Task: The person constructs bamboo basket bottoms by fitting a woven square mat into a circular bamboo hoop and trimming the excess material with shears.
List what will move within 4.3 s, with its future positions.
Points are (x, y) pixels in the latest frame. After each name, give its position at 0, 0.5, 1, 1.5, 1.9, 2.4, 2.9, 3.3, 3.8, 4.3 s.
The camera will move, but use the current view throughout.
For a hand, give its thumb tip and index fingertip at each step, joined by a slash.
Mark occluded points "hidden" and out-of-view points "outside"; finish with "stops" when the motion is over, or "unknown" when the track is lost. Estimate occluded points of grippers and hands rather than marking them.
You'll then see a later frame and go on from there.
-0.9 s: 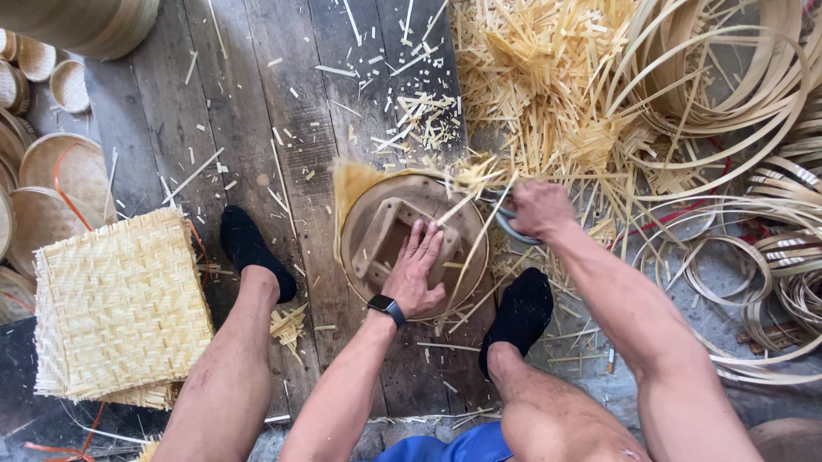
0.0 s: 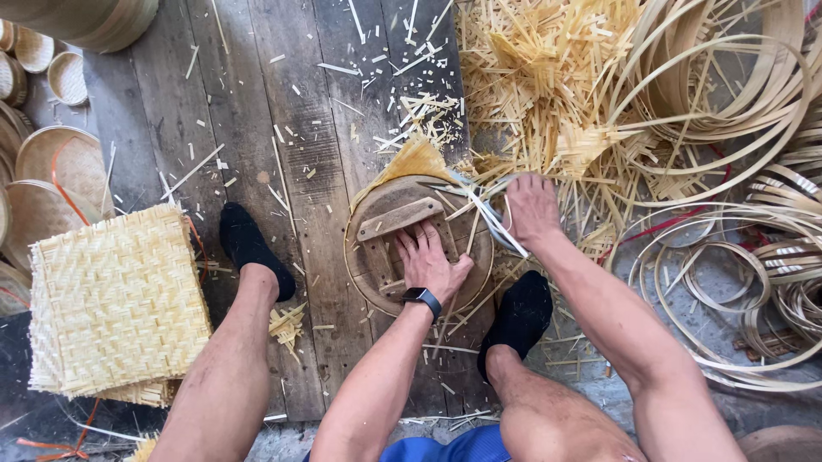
large metal shears: (491, 210) (494, 216) (506, 212) (494, 207) (515, 212) (482, 194) (467, 195) (548, 122) (578, 237) (538, 196)
woven bamboo mat offcut: (421, 162) (444, 165) (474, 181) (508, 177) (529, 191) (526, 159) (522, 143) (546, 89) hidden hidden
left hand: (467, 257)/(421, 217) (464, 273)/(433, 223) (456, 289)/(442, 229) (440, 302)/(447, 244) (419, 303)/(441, 259) (420, 300)/(443, 261) (422, 303)/(445, 261) (424, 301)/(446, 262) (425, 299)/(442, 263) (423, 232)/(417, 235)
right hand: (514, 203)/(528, 190) (513, 206)/(528, 193) (516, 212)/(534, 192) (508, 216)/(536, 202) (520, 223)/(549, 223) (509, 195)/(524, 195) (488, 194)/(505, 182) (534, 148)/(551, 167) (564, 250)/(588, 252) (541, 228)/(567, 207)

